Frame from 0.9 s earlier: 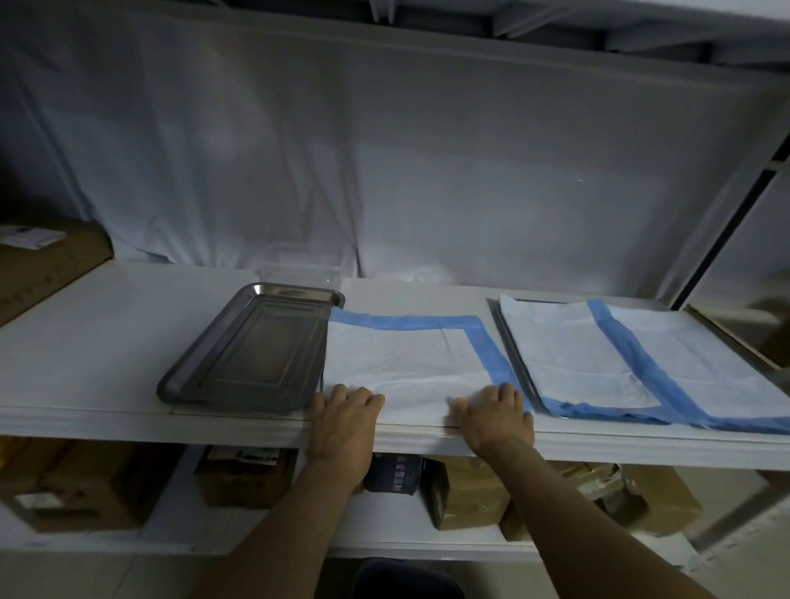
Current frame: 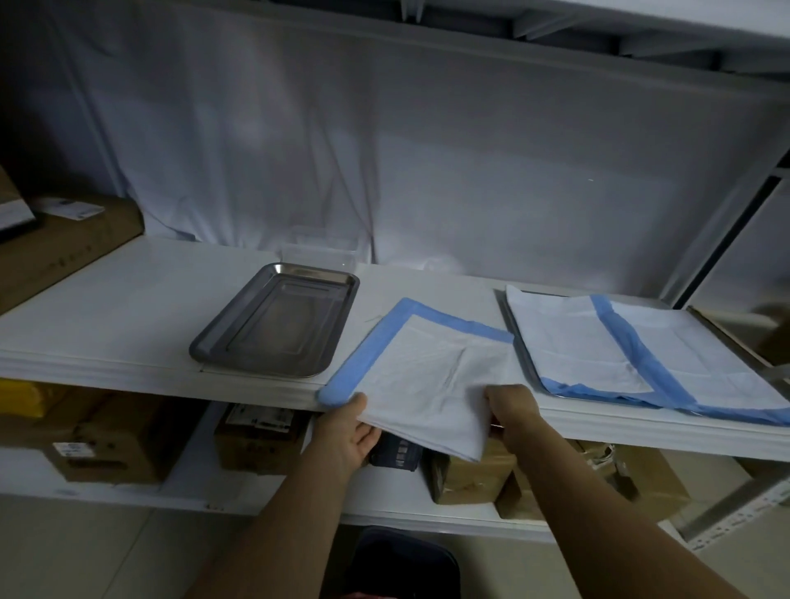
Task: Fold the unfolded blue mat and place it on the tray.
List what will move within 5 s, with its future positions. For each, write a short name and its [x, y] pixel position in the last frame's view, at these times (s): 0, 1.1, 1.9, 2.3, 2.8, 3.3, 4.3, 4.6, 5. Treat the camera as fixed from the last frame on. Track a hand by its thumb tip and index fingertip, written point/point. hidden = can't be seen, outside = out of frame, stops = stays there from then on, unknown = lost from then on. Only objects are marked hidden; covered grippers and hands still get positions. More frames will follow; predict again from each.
white mat with blue border: [422, 377] [404, 399] [369, 364] [341, 329] [298, 329] [298, 332] [450, 345] stops
stainless steel tray: [284, 320] [284, 320] [284, 320] [284, 320] [291, 325] [300, 332] [450, 342] [449, 336] [450, 331]
left hand: [375, 396]/[369, 400] [348, 362]/[351, 351] [285, 312]/[258, 316] [306, 317]/[312, 331] [237, 295]/[232, 288] [234, 304]/[235, 299] [402, 316]/[394, 313] [402, 313]/[391, 308] [419, 301]/[422, 282]
right hand: [477, 392]/[480, 394] [477, 385]/[489, 328] [372, 294]/[370, 301] [366, 265]/[356, 258] [345, 313]/[355, 314] [351, 313]/[352, 319] [506, 326]/[513, 324] [502, 323]/[508, 321] [443, 286]/[437, 287]

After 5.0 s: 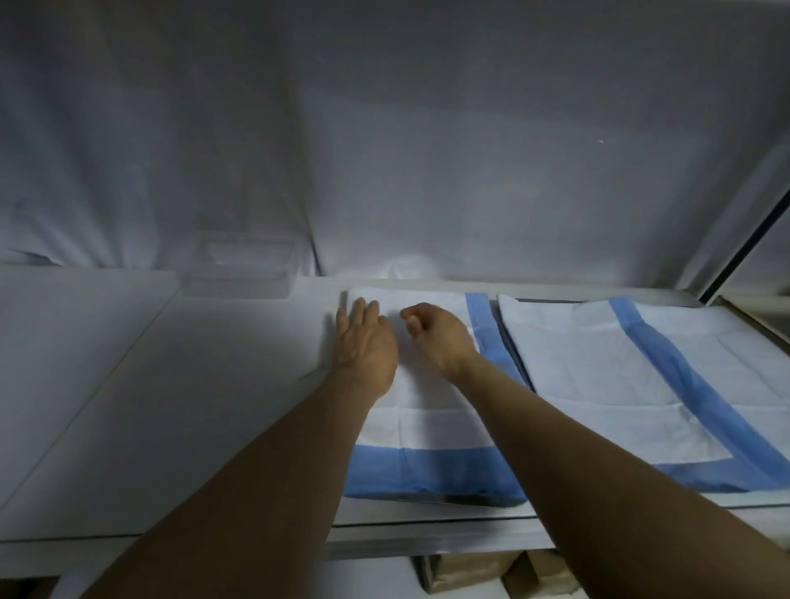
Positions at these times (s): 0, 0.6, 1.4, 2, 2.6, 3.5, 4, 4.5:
white mat with blue border: [428, 401] [418, 403] [423, 402] [432, 393] [436, 393] [436, 387] [435, 385] [440, 390]
left hand: [380, 337]/[382, 305] [395, 342]/[384, 310] [402, 355]/[397, 328] [400, 444]/[389, 382] [400, 432]/[369, 383] [404, 440]/[407, 410] [399, 471]/[391, 463] [393, 476]/[392, 452]
right hand: [412, 314]/[404, 312] [403, 333]/[411, 312] [415, 355]/[423, 327] [356, 392]/[358, 378] [437, 456]/[457, 409] [475, 478]/[474, 428] [481, 472]/[483, 443] [475, 474]/[479, 427]

